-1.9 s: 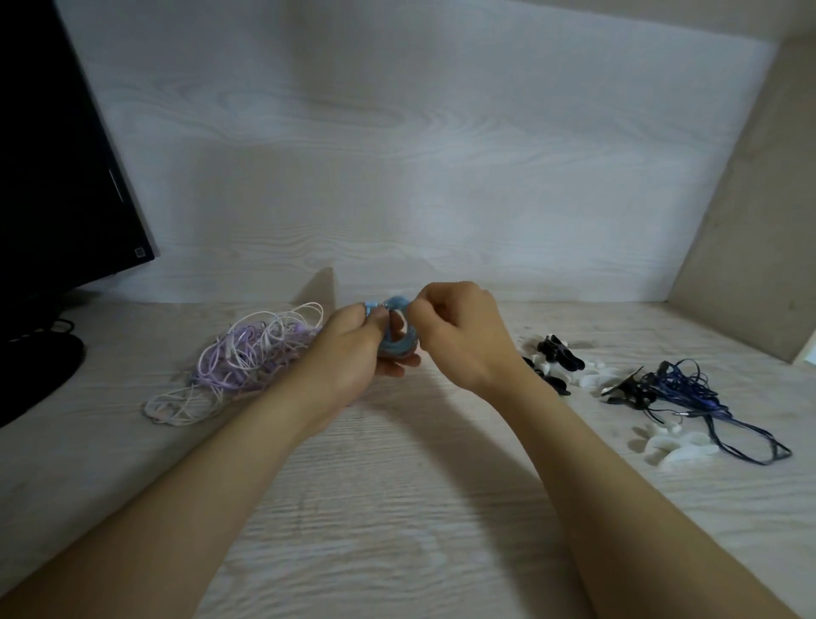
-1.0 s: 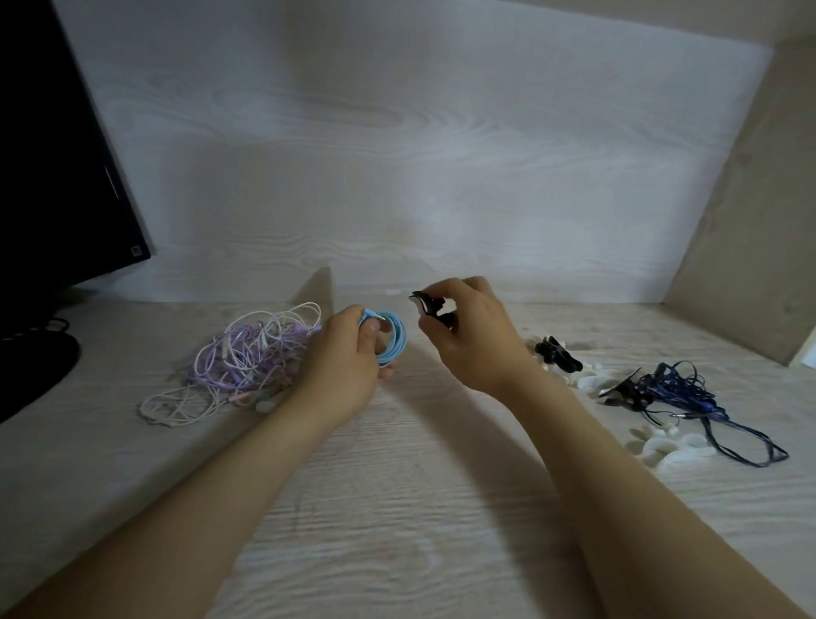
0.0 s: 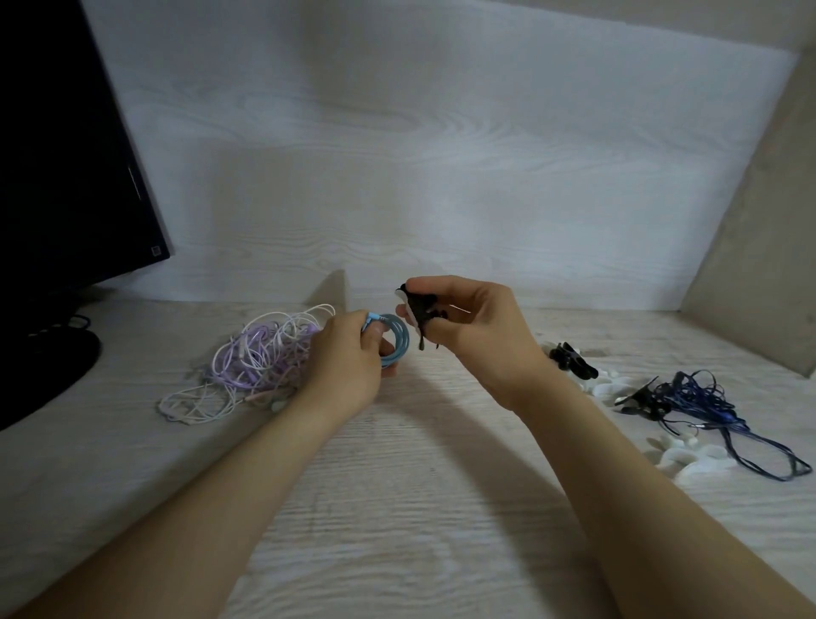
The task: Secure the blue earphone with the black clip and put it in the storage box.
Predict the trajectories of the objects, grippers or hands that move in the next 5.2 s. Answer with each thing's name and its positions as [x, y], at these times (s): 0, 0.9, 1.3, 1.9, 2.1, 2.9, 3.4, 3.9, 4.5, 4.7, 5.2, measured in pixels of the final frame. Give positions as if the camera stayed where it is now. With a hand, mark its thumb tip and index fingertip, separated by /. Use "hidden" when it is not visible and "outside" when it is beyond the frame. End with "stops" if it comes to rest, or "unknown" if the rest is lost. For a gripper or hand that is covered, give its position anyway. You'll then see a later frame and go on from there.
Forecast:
light blue coiled earphones: [389, 338] [389, 343] [389, 341] [393, 330] [394, 323] [387, 314] [399, 325] [408, 317] [361, 320] [360, 321] [355, 315]
black clip: [420, 310] [421, 315] [421, 339] [426, 340] [427, 329] [399, 315] [394, 324] [392, 322] [344, 309] [345, 311] [338, 307]
left hand: [373, 318]/[388, 330] [380, 328]/[395, 339] [386, 321]/[405, 339] [406, 329]/[427, 322] [412, 320]/[428, 310] [366, 294]/[380, 283] [376, 303]/[395, 299] [396, 298]/[414, 295] [360, 312]/[359, 289] [362, 313]/[355, 291] [357, 307]/[349, 302]
right hand: [434, 330]/[413, 291] [407, 326]/[414, 294] [408, 349]/[396, 332] [414, 341]/[406, 336] [417, 335]/[410, 316] [394, 334]/[397, 297] [395, 339]/[384, 299] [376, 354]/[394, 281] [442, 320]/[437, 294] [433, 319]/[415, 279] [433, 321]/[409, 301]

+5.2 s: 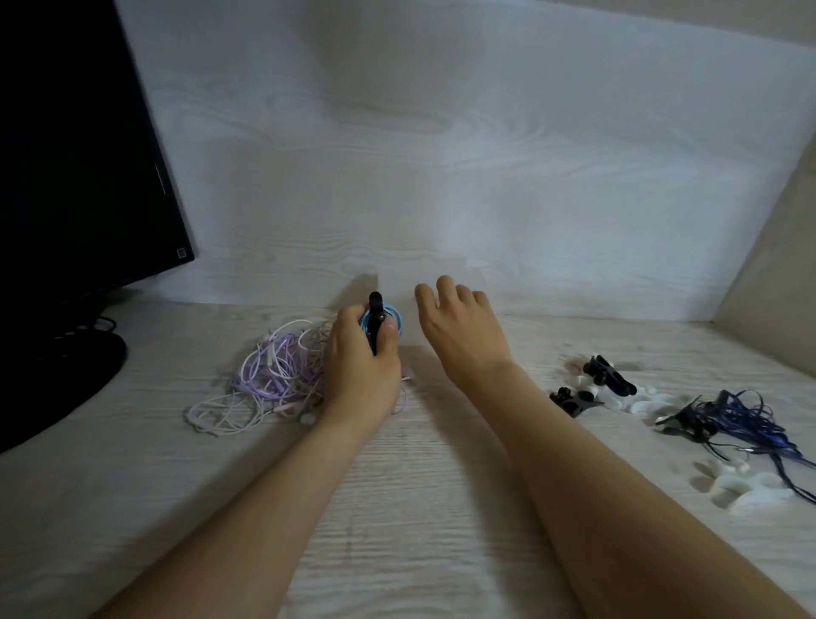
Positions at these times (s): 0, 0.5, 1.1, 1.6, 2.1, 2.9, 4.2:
light blue coiled earphones: [384, 324] [393, 322] [392, 323] [422, 324] [423, 324] [423, 291] hidden
black clip: [375, 319] [381, 315] [381, 316] [417, 315] [415, 315] [407, 294] [407, 328]
clear plastic storage box with lid: [422, 311] [475, 339] [475, 339] [469, 328] [463, 333] [469, 318] [469, 318]
left hand: [387, 316]/[377, 310] [391, 315]/[381, 307] [390, 316]/[381, 305] [414, 330]/[415, 306] [415, 329]/[414, 308] [420, 328]/[400, 258] [404, 364]/[403, 326]
right hand: [464, 331]/[437, 309] [470, 321]/[455, 331] [474, 324]/[459, 288] [507, 298]/[483, 245] [449, 306]/[448, 288] [417, 288]/[410, 282] [420, 315]/[431, 321]

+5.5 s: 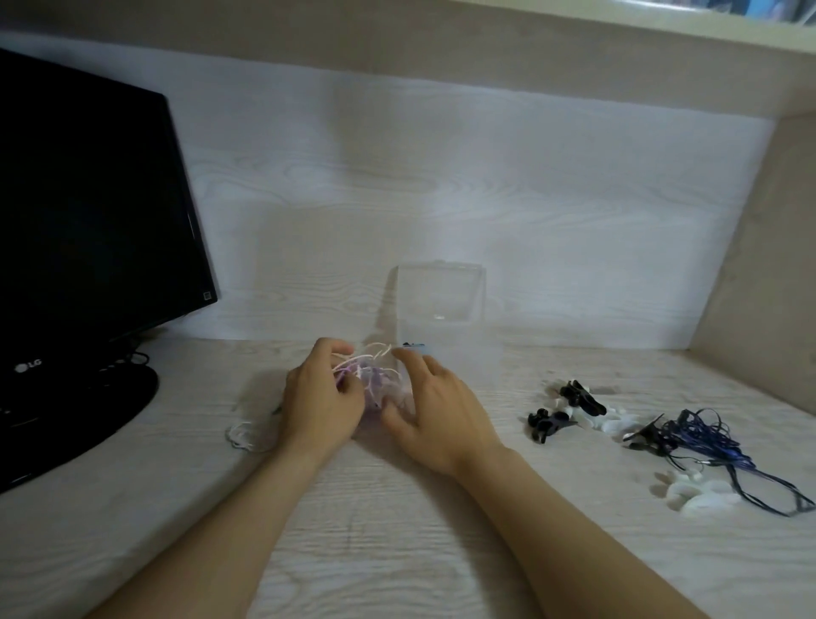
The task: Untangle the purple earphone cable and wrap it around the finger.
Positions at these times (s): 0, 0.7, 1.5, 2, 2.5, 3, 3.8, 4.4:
tangle of purple and white earphones: [371, 385] [388, 404] [390, 414] [402, 414] [419, 405] [424, 403] [411, 408] [401, 406]
left hand: [348, 378]/[354, 354] [360, 384]/[371, 358] [368, 374]/[385, 386] [399, 378]/[390, 391] [335, 399]/[363, 386] [413, 385]/[416, 361] [390, 350]/[384, 369] [372, 352]/[352, 348]
right hand: [383, 398]/[390, 354] [446, 364]/[445, 368] [399, 391]/[388, 360] [434, 360]/[414, 370] [471, 348]/[447, 353] [452, 347]/[424, 358] [431, 347]/[427, 380] [437, 400]/[402, 369]

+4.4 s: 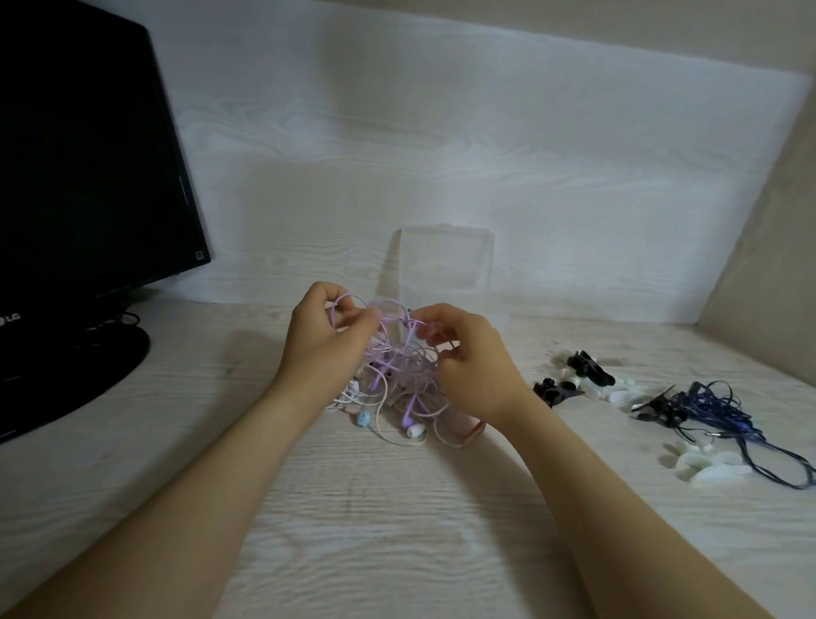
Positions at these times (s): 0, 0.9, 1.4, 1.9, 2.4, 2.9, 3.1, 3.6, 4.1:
tangle of purple and white earphones: [404, 371] [420, 380] [416, 379] [408, 377] [407, 379] stops
left hand: [374, 314]/[353, 310] [391, 337]/[397, 295] [396, 318]/[404, 343] [367, 290]/[364, 323] [311, 286]/[322, 302] [326, 293]/[318, 316] [311, 296]/[300, 312] [315, 303]/[303, 317] [337, 300]/[321, 319]
right hand: [442, 365]/[406, 334] [448, 312]/[430, 316] [444, 333]/[420, 322] [435, 332]/[407, 318] [453, 305]/[432, 318] [484, 293]/[457, 293] [468, 297]/[459, 287] [494, 292]/[490, 288] [484, 271]/[474, 317]

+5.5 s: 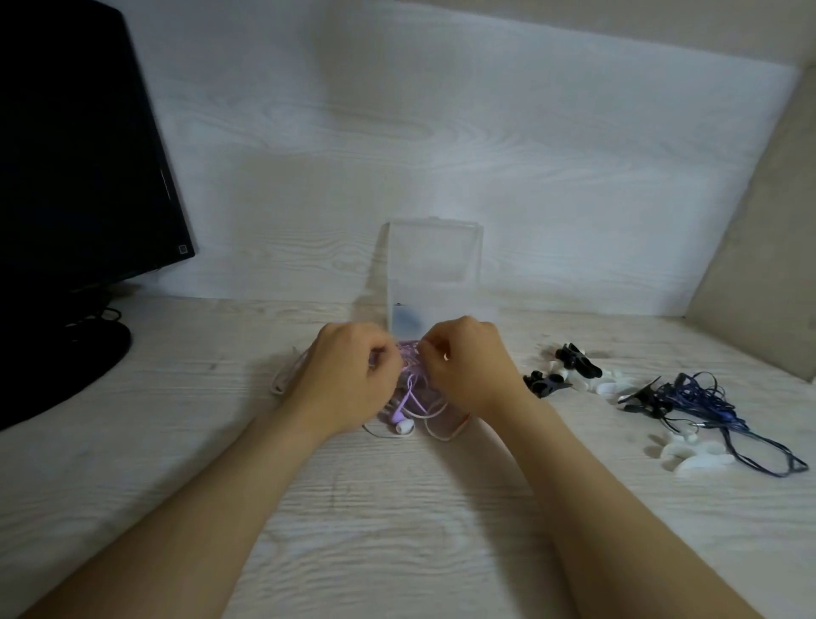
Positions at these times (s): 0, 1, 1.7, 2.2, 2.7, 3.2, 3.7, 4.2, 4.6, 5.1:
tangle of purple and white earphones: [409, 380] [411, 378] [406, 379] [401, 376] [404, 377] [393, 375] [393, 380] [389, 383] [407, 378] [415, 378]
left hand: [389, 350]/[387, 376] [403, 336]/[405, 323] [388, 330]/[393, 339] [385, 319]/[397, 313] [401, 331]/[399, 320] [341, 287]/[350, 295] [356, 282]/[359, 354] [375, 319]/[361, 332] [397, 319]/[402, 305] [410, 338]/[379, 364]
right hand: [429, 347]/[431, 368] [442, 287]/[433, 308] [449, 297]/[466, 301] [408, 322]/[405, 317] [412, 309]/[404, 309] [456, 341]/[449, 347] [440, 335]/[416, 327] [421, 336]/[413, 340] [460, 280]/[447, 291] [505, 270]/[503, 248]

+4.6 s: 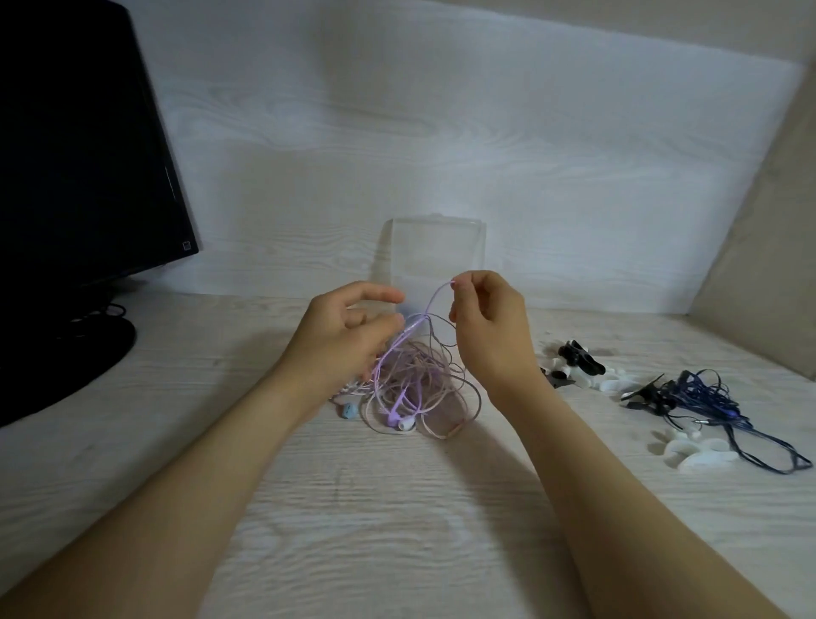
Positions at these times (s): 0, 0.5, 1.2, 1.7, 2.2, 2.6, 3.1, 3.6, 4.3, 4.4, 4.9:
tangle of purple and white earphones: [411, 374] [419, 374] [408, 376] [397, 377] [399, 377] [384, 377] [390, 375] [388, 377] [365, 374] [362, 374] [391, 370]
left hand: [400, 315]/[405, 301] [413, 334]/[382, 359] [356, 346]/[376, 344] [346, 322]/[352, 318] [364, 325]/[371, 332] [354, 280]/[371, 283] [368, 292]/[379, 307] [330, 277]/[360, 273] [291, 309]/[314, 286] [275, 313]/[305, 286] [339, 303]/[327, 329]
right hand: [463, 277]/[450, 287] [509, 267]/[506, 244] [502, 318]/[502, 267] [497, 357]/[497, 354] [454, 326]/[426, 299] [411, 310]/[401, 326] [462, 296]/[448, 302] [446, 313]/[433, 308] [397, 364]/[390, 328] [397, 374]/[379, 334] [438, 367]/[423, 348]

